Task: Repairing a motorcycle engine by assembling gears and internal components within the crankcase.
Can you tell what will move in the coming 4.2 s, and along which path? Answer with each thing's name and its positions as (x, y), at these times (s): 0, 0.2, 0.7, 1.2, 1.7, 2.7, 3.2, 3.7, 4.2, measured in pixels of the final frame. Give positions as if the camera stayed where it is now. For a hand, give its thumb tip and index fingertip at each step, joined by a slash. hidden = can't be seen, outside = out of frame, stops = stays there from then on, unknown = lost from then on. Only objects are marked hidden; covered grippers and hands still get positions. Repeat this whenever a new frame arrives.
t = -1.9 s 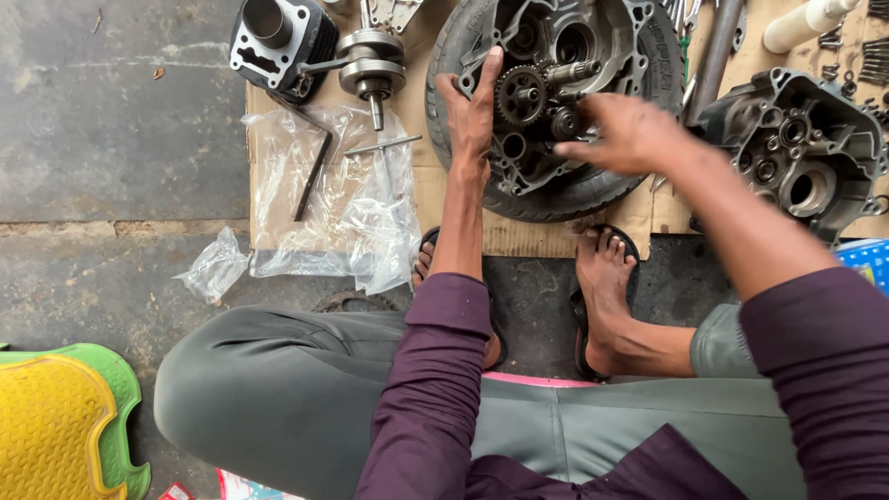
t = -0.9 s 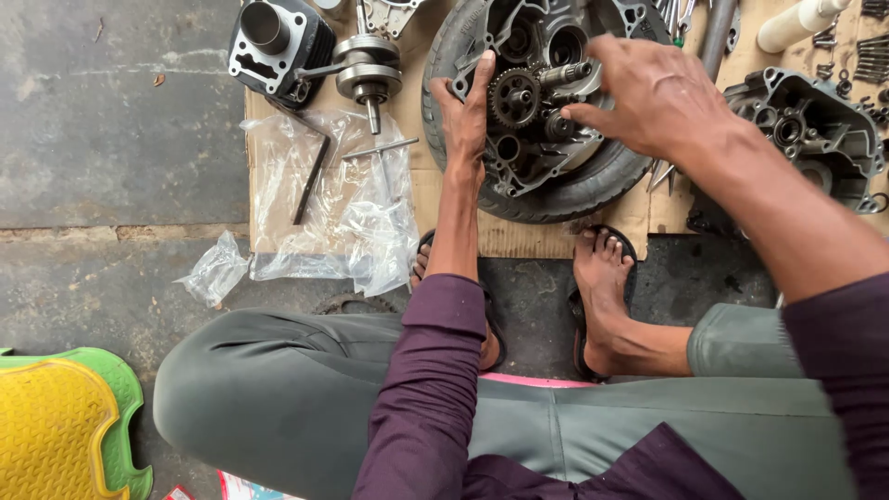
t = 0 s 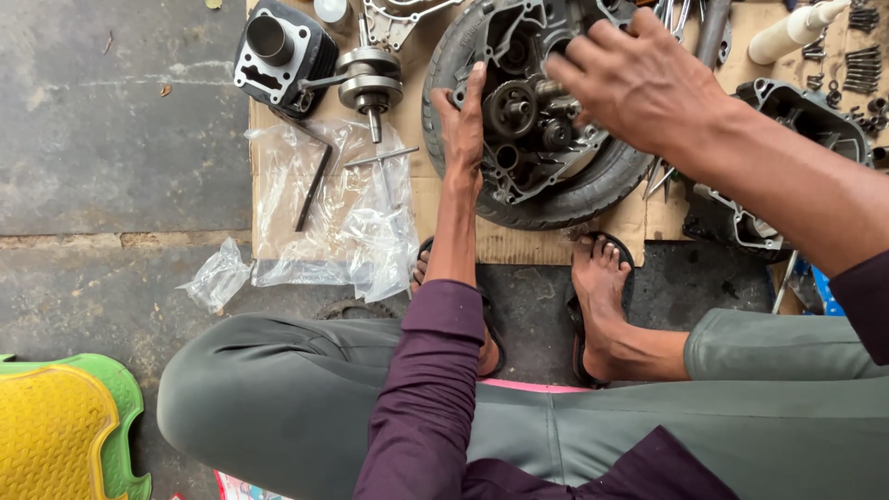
right hand: (585, 79)/(558, 63) (562, 87)/(606, 119) (570, 94)/(610, 114) (567, 103)/(611, 103) (555, 98)/(607, 100) (543, 154)/(569, 139) (579, 66)/(600, 96) (569, 101)/(589, 80) (603, 88)/(614, 120)

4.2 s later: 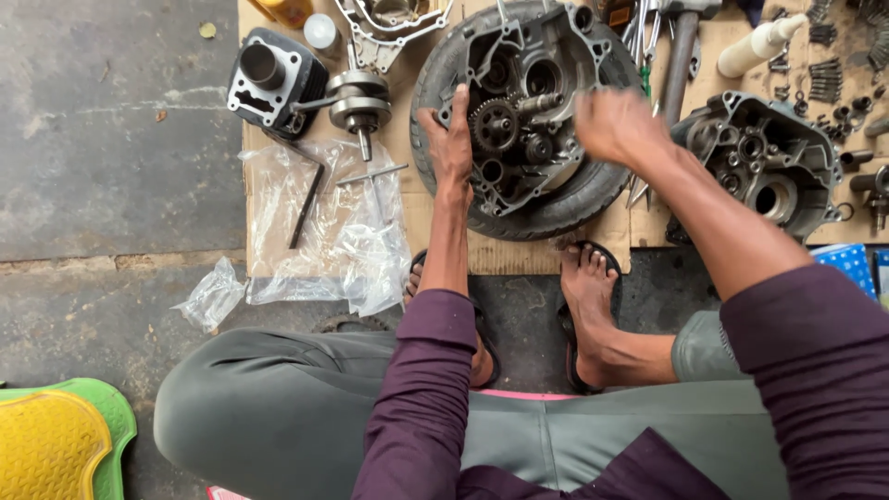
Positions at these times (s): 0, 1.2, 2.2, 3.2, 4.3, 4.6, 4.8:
right hand: (581, 97)/(594, 128) (520, 157)/(553, 140) (544, 170)/(566, 152) (563, 67)/(581, 123) (532, 159)/(555, 128) (576, 94)/(578, 112) (547, 75)/(567, 124)

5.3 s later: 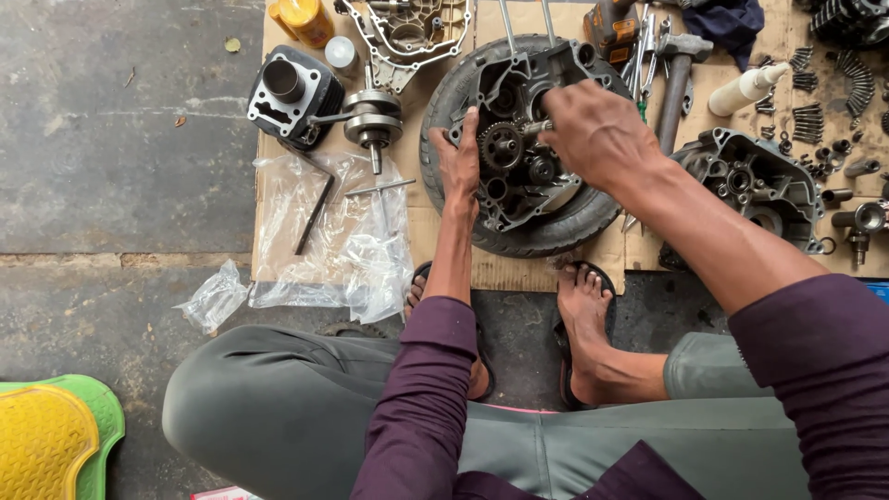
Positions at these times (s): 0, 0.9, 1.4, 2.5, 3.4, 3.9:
right hand: (541, 132)/(567, 119) (522, 178)/(552, 183) (527, 185)/(554, 169) (562, 130)/(561, 120) (521, 182)/(546, 174) (537, 117)/(567, 156)

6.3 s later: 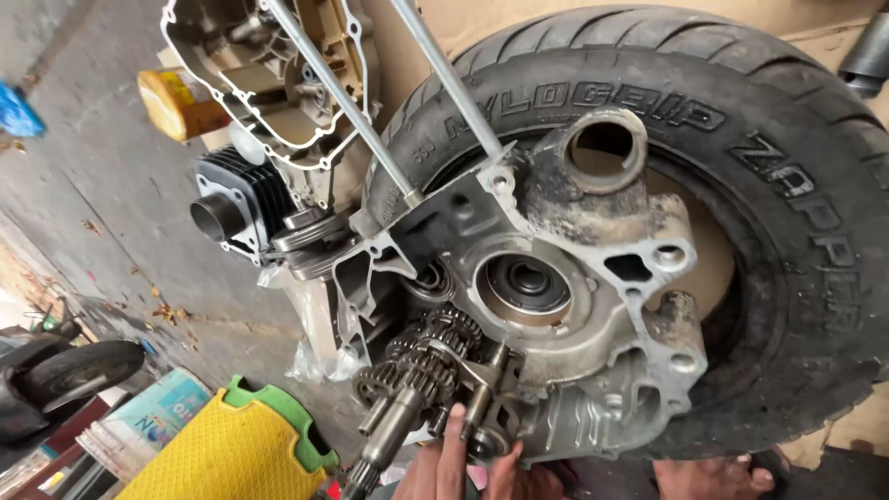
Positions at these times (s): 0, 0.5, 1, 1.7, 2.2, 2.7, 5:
grey crankcase half with two long studs: (521, 306) (497, 313) (507, 310) (506, 311) (497, 301) (489, 297) (532, 311)
left hand: (509, 453)/(448, 411) (496, 444)/(432, 411) (508, 454)/(437, 429) (516, 436)/(455, 429) (490, 404)/(446, 400) (486, 415)/(457, 437) (530, 463)/(464, 433)

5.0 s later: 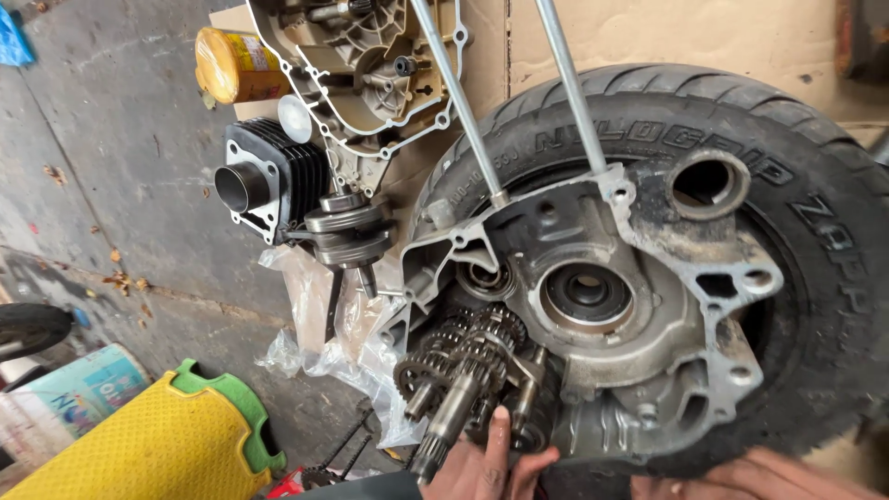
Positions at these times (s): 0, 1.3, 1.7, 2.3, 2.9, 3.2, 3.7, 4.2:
grey crankcase half with two long studs: (572, 312) (473, 313) (456, 278) (446, 269) (446, 263) (446, 259) (441, 258) (441, 253)
splined transmission shaft with gears: (465, 382) (372, 374) (354, 332) stops
dark metal gear shift drum: hidden (388, 435) (454, 376) (484, 356) (470, 355) (467, 355) (469, 352) (449, 355)
left hand: (544, 453)/(492, 415) (457, 403)/(435, 347) (456, 386)/(430, 331) (449, 379)/(427, 330) stops

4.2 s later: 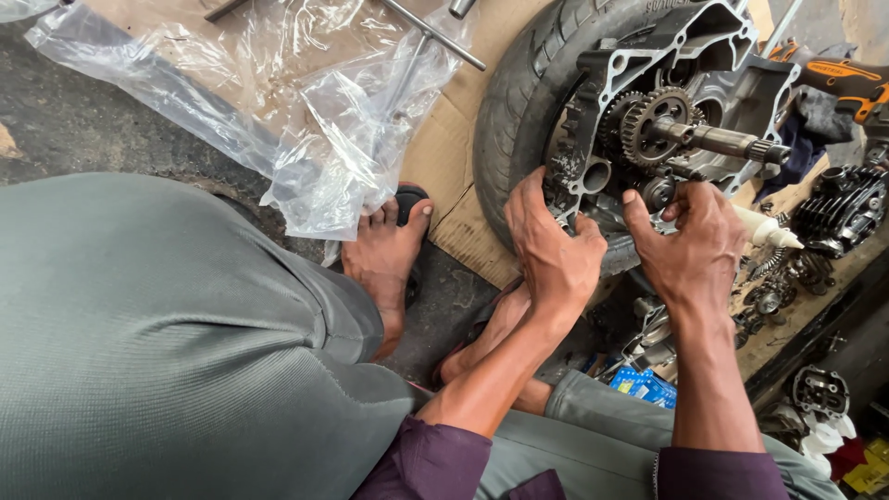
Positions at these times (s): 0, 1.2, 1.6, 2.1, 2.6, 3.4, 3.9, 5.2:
grey crankcase half with two long studs: (676, 119) (668, 119) (668, 119) (668, 119) (668, 119) (639, 137) (648, 137) (632, 144)
splined transmission shaft with gears: (686, 135) (686, 135) (686, 135) (686, 135) (686, 135) (705, 158) (736, 170) (742, 177)
dark metal gear shift drum: (658, 193) (661, 188) (658, 184) hidden hidden (694, 226) stops
left hand: (580, 217)/(541, 169) (603, 214)/(588, 168) (592, 189)/(591, 165) (615, 182)/(607, 169) (587, 167)/(577, 155) (552, 162)/(535, 126) (572, 175)/(534, 132) (565, 181)/(527, 139)
right hand: (631, 199)/(674, 225) (666, 197)/(691, 193) (657, 181)/(671, 173) (639, 189)/(664, 202) (619, 187)/(643, 208) (701, 192)/(698, 209) (751, 161)/(741, 201) (756, 173)/(753, 212)

